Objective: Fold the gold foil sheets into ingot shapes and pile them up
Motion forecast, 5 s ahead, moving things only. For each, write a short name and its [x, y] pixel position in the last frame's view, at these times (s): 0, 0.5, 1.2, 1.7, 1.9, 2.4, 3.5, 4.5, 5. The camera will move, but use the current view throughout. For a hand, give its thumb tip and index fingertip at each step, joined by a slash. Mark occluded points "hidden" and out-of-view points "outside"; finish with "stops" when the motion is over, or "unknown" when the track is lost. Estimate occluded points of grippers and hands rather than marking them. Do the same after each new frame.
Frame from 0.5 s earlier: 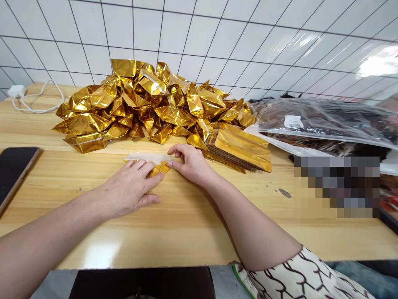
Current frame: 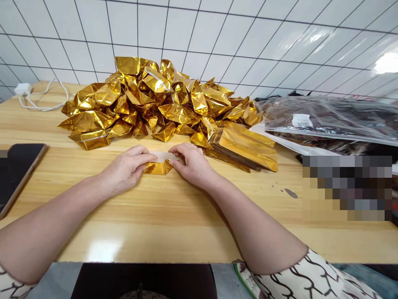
left hand: [144, 163]/[160, 161] [136, 158]/[142, 147] [141, 167]/[143, 165] [148, 173]/[148, 169] [143, 171]/[142, 170] [143, 169]/[138, 171] [140, 167]/[139, 174] [141, 156]/[144, 157] [137, 155]/[146, 155]
right hand: [170, 159]/[167, 156] [170, 159]/[166, 160] [170, 164]/[165, 169] [164, 168]/[159, 166] [168, 170]/[164, 169] [164, 176]/[167, 170] [162, 174]/[166, 170] [168, 157]/[170, 166] [166, 159]/[168, 157]

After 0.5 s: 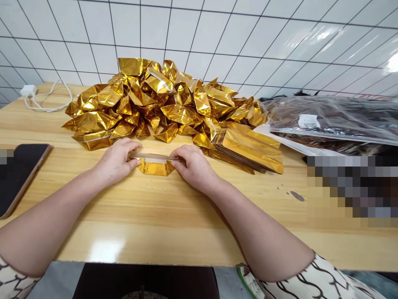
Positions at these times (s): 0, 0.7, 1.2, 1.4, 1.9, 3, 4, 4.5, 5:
gold foil paper sheet: [155, 165] [156, 167] [156, 168] [157, 167] [156, 167] [158, 168] [158, 159] [156, 159] [153, 157]
left hand: [138, 159]/[143, 148] [143, 168]/[145, 166] [150, 174]/[150, 170] [145, 172]/[144, 171] [145, 170]/[140, 172] [142, 168]/[140, 174] [143, 157]/[146, 158] [139, 156]/[148, 155] [159, 203]/[162, 160]
right hand: [172, 160]/[167, 161] [172, 165]/[167, 170] [166, 169]/[161, 167] [170, 171]/[166, 170] [165, 177]/[169, 171] [164, 175]/[168, 171] [170, 158]/[172, 167] [167, 160]/[170, 158] [151, 187]/[149, 156]

